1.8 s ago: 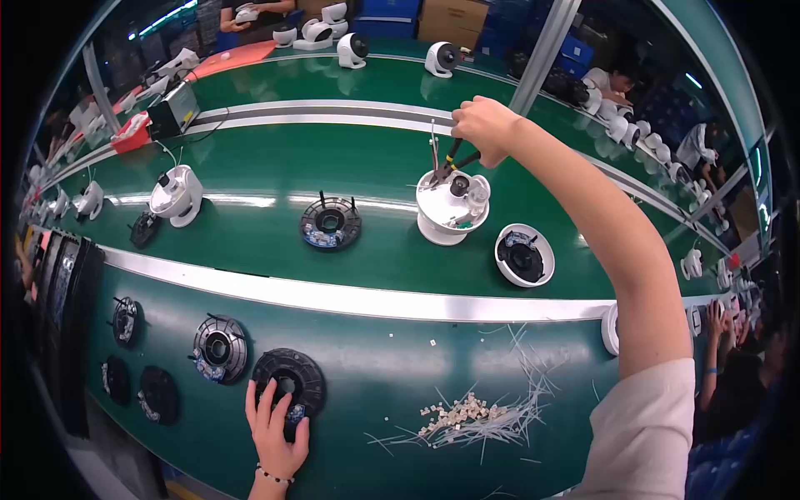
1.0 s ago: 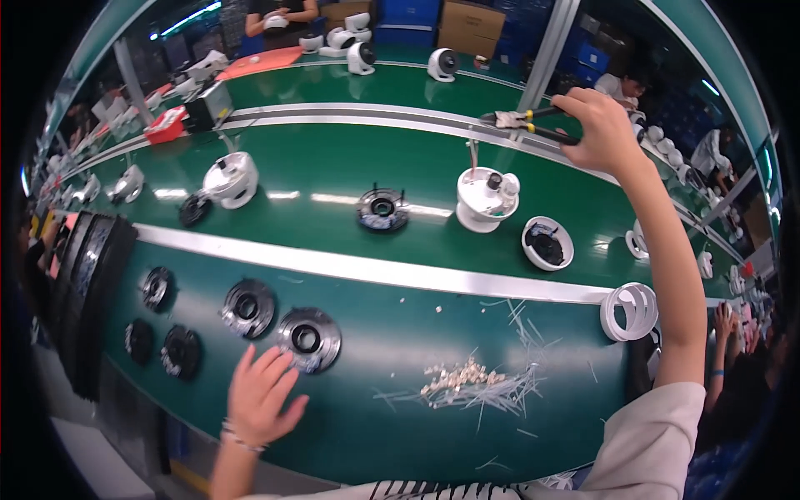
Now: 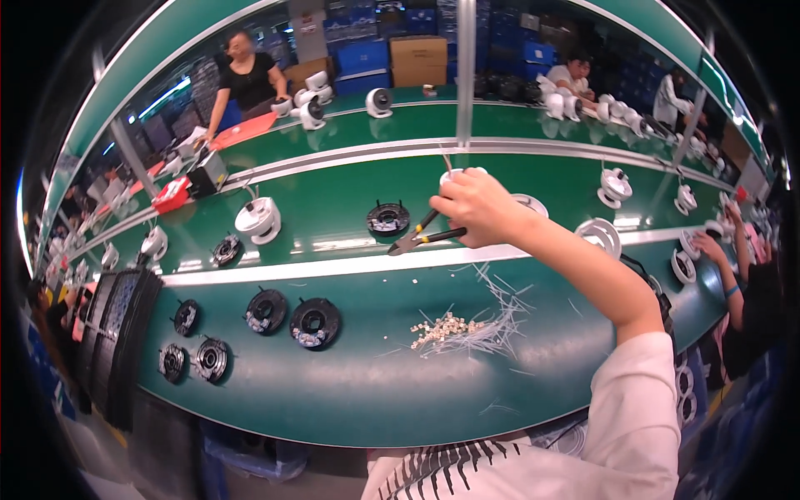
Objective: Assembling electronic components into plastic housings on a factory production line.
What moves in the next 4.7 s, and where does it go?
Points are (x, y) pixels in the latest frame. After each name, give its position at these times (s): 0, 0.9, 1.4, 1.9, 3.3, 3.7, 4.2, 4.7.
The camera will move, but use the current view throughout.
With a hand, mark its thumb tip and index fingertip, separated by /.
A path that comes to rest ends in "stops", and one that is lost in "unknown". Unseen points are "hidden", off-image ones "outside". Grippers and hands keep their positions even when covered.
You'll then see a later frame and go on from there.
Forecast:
pliers with black and yellow handles: (420, 234) (484, 275) (524, 296) (527, 301) (524, 305) (521, 298) (529, 301) (531, 281)
black disc with blue circuit board: (388, 219) (388, 219) (388, 219) (442, 217) (315, 324) stops
black disc with blue circuit board: (228, 251) (228, 251) (228, 251) (228, 251) (280, 249) (293, 246) (290, 279) (279, 282)
left hand: outside outside (367, 474)/(420, 487) (447, 233)/(444, 225) (284, 265)/(277, 264) (308, 259)/(297, 235) (314, 252)/(297, 255) (360, 200)/(356, 188)
right hand: (461, 222)/(447, 207) (511, 287)/(504, 257) (523, 307)/(527, 284) (535, 313)/(538, 287) (537, 317)/(537, 291) (526, 304)/(530, 283) (539, 315)/(541, 285) (539, 290)/(541, 262)

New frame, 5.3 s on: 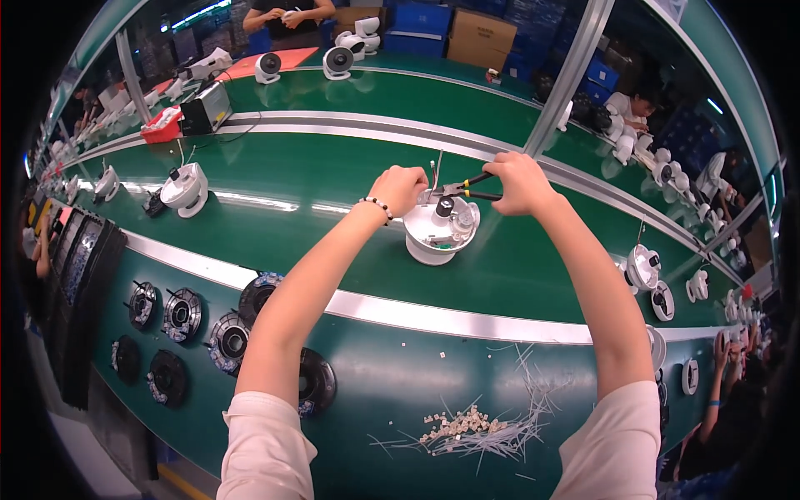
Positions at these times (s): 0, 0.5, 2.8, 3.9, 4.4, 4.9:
pliers with black and yellow handles: (462, 189) (470, 198) (492, 477) (513, 483) (449, 339) (311, 141)
left hand: (419, 183)/(420, 184) (438, 191)/(438, 191) unknown
right hand: (500, 199)/(493, 174) (508, 205)/(502, 183) (493, 487)/(517, 475) (509, 484)/(525, 464) (479, 335)/(464, 301) (354, 143)/(333, 115)

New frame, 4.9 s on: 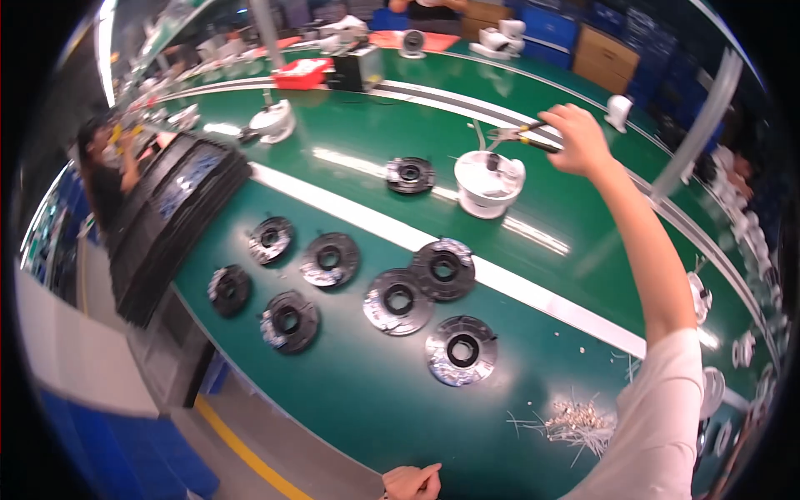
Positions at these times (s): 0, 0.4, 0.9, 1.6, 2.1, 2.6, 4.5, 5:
pliers with black and yellow handles: (521, 134) (520, 155) (520, 164) (567, 170) (404, 385) (327, 349) hidden (367, 96)
left hand: (434, 472)/(442, 468) (430, 478)/(439, 470) (429, 480)/(437, 471) (428, 467)/(420, 450) (361, 423)/(390, 429) (297, 377)/(330, 410) (201, 298)/(203, 304) (186, 306)/(197, 318)
right hand: (560, 150)/(548, 118) (553, 160)/(543, 144) (554, 158)/(544, 151) (579, 212)/(569, 177) (405, 446)/(376, 413) (331, 419)/(316, 357) (387, 129)/(376, 114) (400, 97)/(387, 85)

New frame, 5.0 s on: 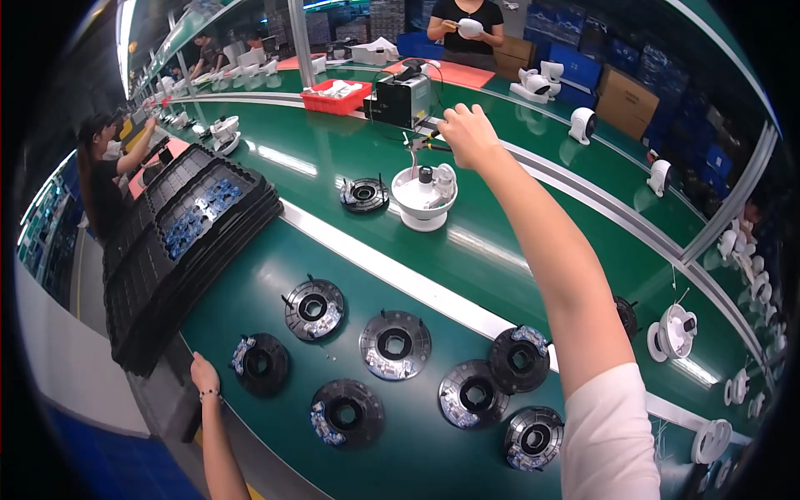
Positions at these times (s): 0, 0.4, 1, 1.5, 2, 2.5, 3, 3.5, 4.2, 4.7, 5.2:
pliers with black and yellow handles: (426, 140) (438, 164) (448, 180) (478, 160) (481, 191) (515, 175) (553, 167) (547, 212) (565, 232) (583, 240) (638, 136)
left hand: (194, 349)/(204, 362) (198, 352)/(212, 363) (200, 351)/(213, 361) (203, 343)/(214, 354) (198, 345)/(207, 357) (197, 342)/(205, 353) (470, 214)/(475, 195) (512, 217)/(509, 217) (545, 220)/(540, 218) (568, 229)/(564, 224) (576, 252)/(538, 202)
right hand: (464, 148)/(451, 131) (471, 149)/(452, 144) (473, 162)/(461, 162) (512, 145)/(498, 140) (508, 177)/(494, 169) (548, 172)/(536, 161) (590, 179)/(578, 159) (580, 215)/(564, 197) (595, 236)/(584, 217) (606, 246)/(599, 228) (635, 151)/(611, 138)

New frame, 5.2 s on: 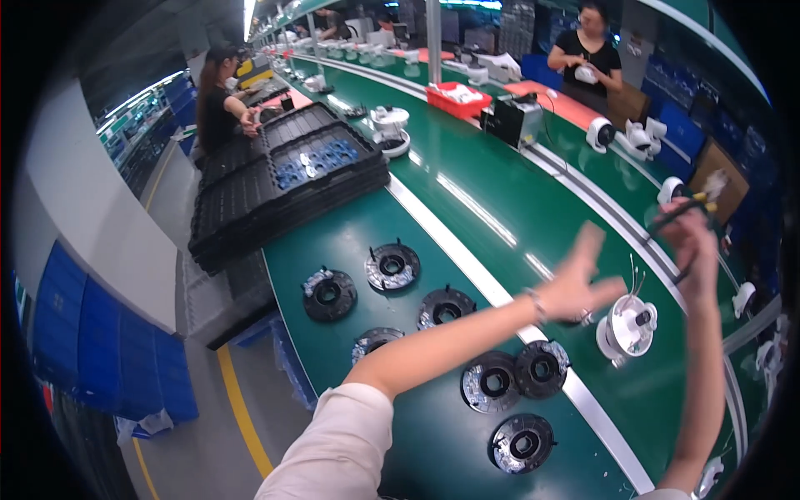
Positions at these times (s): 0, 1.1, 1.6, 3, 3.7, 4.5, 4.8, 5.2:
pliers with black and yellow handles: (694, 204) (272, 119) (251, 130) hidden hidden hidden hidden hidden
black disc with blue circuit board: (571, 312) (571, 312) (571, 312) (571, 312) (571, 312) (571, 312) (643, 387) (640, 362)
left hand: (616, 284)/(600, 236) (267, 142)/(265, 136) (246, 142)/(245, 135) (523, 316)/(540, 270) unknown
right hand: (687, 216)/(673, 200) (476, 262)/(478, 262) (462, 264)/(471, 265) (448, 267)/(454, 245) unknown

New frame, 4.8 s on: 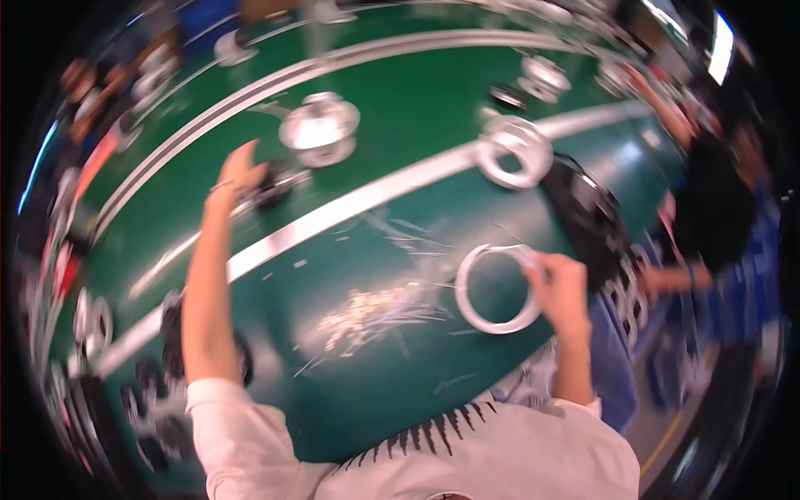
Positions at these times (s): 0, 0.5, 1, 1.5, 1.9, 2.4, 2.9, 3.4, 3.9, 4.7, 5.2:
black disc with blue circuit board: (240, 360) (240, 360) (240, 360) (240, 360) (240, 360) (240, 360) (240, 360) (240, 360) (240, 360) (293, 323) (369, 304)
black disc with blue circuit board: (272, 185) (253, 179) (359, 302) (377, 337) (383, 336) (377, 335) (388, 236) (352, 150) stops
white plastic ring: (500, 289) (520, 317) (464, 283) (379, 343) (380, 342) (375, 340) (396, 235) (353, 150) stops
white plastic ring: (516, 150) (516, 150) (516, 150) (516, 150) (516, 150) (516, 150) (516, 150) (550, 157) (547, 167) (431, 376) (380, 299)
left hand: (265, 167)/(257, 142) (253, 164)/(257, 153) (342, 317)/(327, 301) (324, 311)/(364, 299) (327, 310)/(375, 295) (337, 327)/(372, 298) (329, 223)/(360, 216) (286, 171)/(276, 171) (222, 329)/(214, 308) (272, 320)/(264, 310) (344, 313)/(354, 286)
right hand: (532, 268)/(536, 252) (483, 346)/(532, 277) (459, 345)/(503, 224) (416, 384)/(398, 255) (414, 377)/(382, 281) (409, 378)/(381, 280) (445, 290)/(460, 198) (546, 184)/(546, 180) (554, 191)/(557, 185) (457, 409)/(416, 356) (385, 347)/(411, 242)

